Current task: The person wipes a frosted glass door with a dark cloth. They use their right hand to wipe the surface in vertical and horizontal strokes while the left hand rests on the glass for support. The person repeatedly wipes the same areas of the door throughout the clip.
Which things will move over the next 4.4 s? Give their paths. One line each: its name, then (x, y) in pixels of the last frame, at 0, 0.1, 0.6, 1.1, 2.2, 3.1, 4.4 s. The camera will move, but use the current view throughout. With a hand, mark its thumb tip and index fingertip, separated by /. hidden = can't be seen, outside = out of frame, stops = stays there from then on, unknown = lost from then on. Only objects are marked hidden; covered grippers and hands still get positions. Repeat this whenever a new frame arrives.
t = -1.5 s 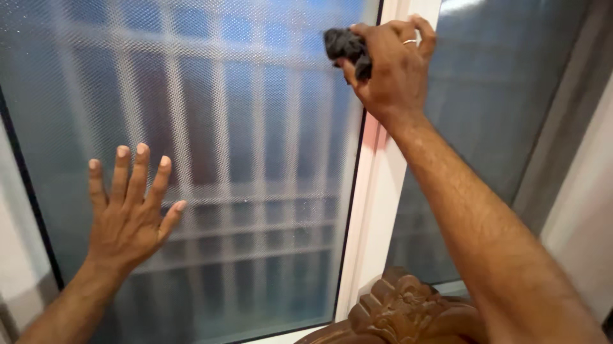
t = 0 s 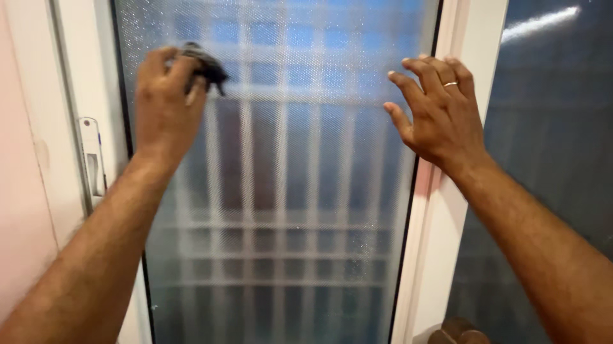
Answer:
dark gray cloth: (203, 68) (185, 67) (328, 71) (377, 99) (281, 95) (336, 134) (265, 205)
left hand: (202, 79)/(197, 69) (186, 80)/(182, 72) (327, 93)/(325, 73) (351, 117)/(365, 103) (286, 113)/(283, 100) (320, 152)/(329, 140) (252, 219)/(258, 209)
right hand: (387, 106)/(394, 76) (399, 99)/(401, 68) (419, 101)/(406, 61) (422, 99)/(411, 63) (424, 106)/(410, 69) (390, 116)/(416, 77) (390, 122)/(410, 83)

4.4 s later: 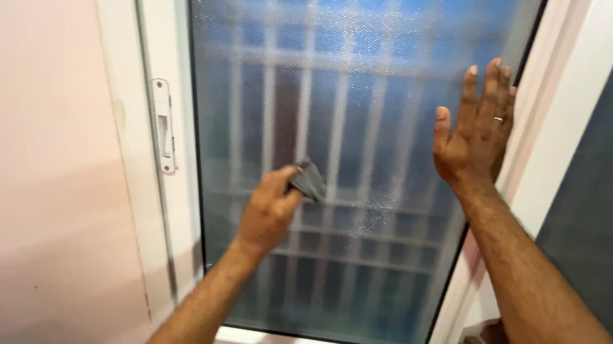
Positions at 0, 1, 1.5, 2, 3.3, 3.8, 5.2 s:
dark gray cloth: (308, 182) (242, 125) outside hidden (411, 156) (248, 25) (290, 124)
left hand: (295, 193)/(301, 185) (286, 164)/(258, 119) (262, 45)/outside outside (412, 208)/(415, 169) (271, 76)/(260, 34) (305, 174)/(298, 145)

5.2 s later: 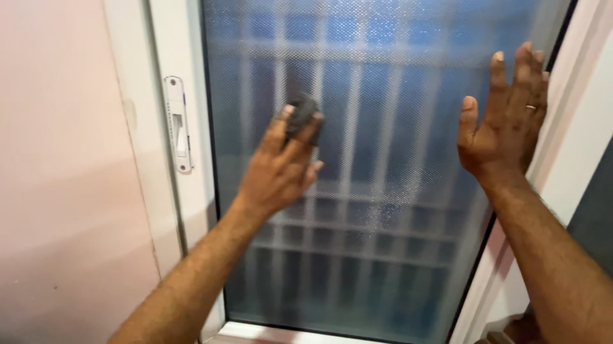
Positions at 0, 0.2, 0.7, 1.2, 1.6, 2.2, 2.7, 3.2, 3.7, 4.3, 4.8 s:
dark gray cloth: (304, 117) (250, 108) (245, 103) (229, 96) (226, 91) (219, 87) (211, 87) (215, 103) (221, 137) (338, 202) (364, 201)
left hand: (319, 166)/(312, 137) (274, 148)/(263, 121) (273, 148)/(257, 118) (267, 138)/(247, 105) (265, 134)/(243, 97) (259, 133)/(237, 93) (258, 131)/(231, 93) (266, 138)/(236, 105) (268, 170)/(242, 138) (372, 248)/(350, 213) (389, 249)/(372, 212)
right hand: (471, 102)/(499, 58) (469, 100)/(496, 60) (473, 103)/(505, 59) (462, 122)/(485, 81) (429, 169)/(446, 135) (412, 188)/(425, 155) (432, 180)/(473, 146) (438, 180)/(482, 148) (446, 176)/(486, 143) (445, 178)/(484, 145) (445, 180)/(482, 149)

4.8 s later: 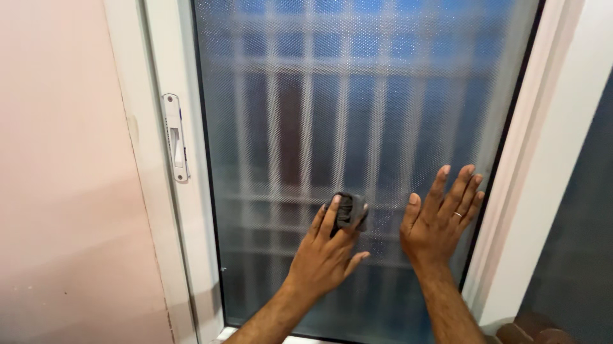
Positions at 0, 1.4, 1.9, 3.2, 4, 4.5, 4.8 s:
dark gray cloth: (348, 212) (222, 103) (333, 162) (320, 174) (308, 173) (406, 117) (434, 140)
left hand: (368, 255)/(355, 222) (262, 129)/(240, 103) (361, 196)/(344, 162) (314, 193)/(312, 165) (309, 203)/(304, 166) (312, 199)/(308, 157) (312, 197)/(309, 154)
right hand: (417, 195)/(447, 169) (416, 193)/(448, 165) (417, 194)/(448, 167) (416, 196)/(445, 169) (312, 185)/(315, 181) (420, 132)/(403, 107) (444, 163)/(433, 133)

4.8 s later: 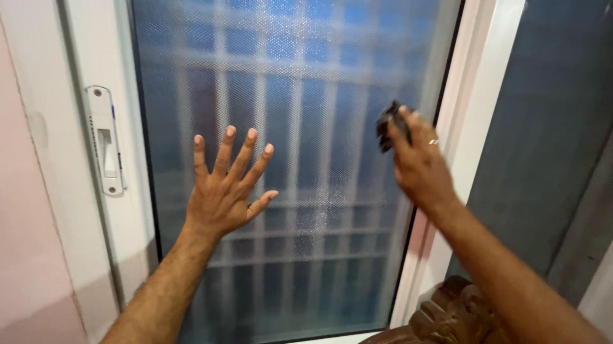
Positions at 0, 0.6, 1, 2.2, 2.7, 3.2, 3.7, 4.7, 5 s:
dark gray cloth: (392, 127) (334, 136) (329, 89) (424, 129) (389, 206) (388, 227) (381, 226) (384, 227) (347, 234)
left hand: (276, 195)/(270, 148) (279, 195)/(273, 150) (279, 196)/(273, 150) (279, 195)/(273, 149) (278, 195)/(271, 149) (281, 198)/(273, 151) (306, 254)/(300, 219) (304, 255)/(296, 220) (301, 256)/(292, 220)
right hand: (401, 149)/(391, 120) (348, 148)/(331, 132) (344, 107)/(329, 77) (427, 146)/(421, 118) (375, 230)/(374, 203) (382, 255)/(374, 223) (375, 247)/(369, 217) (377, 252)/(371, 221) (348, 262)/(334, 237)

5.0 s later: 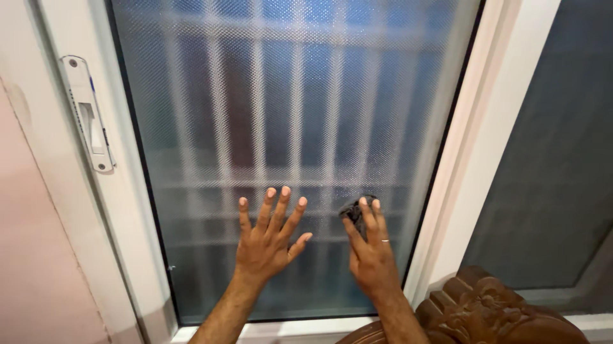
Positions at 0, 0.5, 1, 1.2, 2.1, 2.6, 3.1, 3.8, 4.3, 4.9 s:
dark gray cloth: (358, 214) (387, 208) (349, 216) (371, 207) (366, 123) (418, 80) (417, 96) (420, 125) (348, 109) (264, 74)
left hand: (310, 234)/(302, 198) (311, 236)/(305, 200) (309, 234)/(302, 200) (308, 234)/(302, 201) (304, 236)/(299, 202) (304, 234)/(299, 200) (301, 233)/(296, 201) (416, 119)/(424, 79) (342, 118)/(352, 106) (280, 110)/(273, 79)
right hand: (358, 241)/(345, 217) (377, 234)/(373, 211) (362, 246)/(339, 223) (366, 236)/(353, 208) (386, 142)/(362, 125) (420, 91)/(419, 65) (396, 110)/(419, 66) (404, 112)/(422, 59) (395, 108)/(409, 55) (375, 108)/(408, 49)

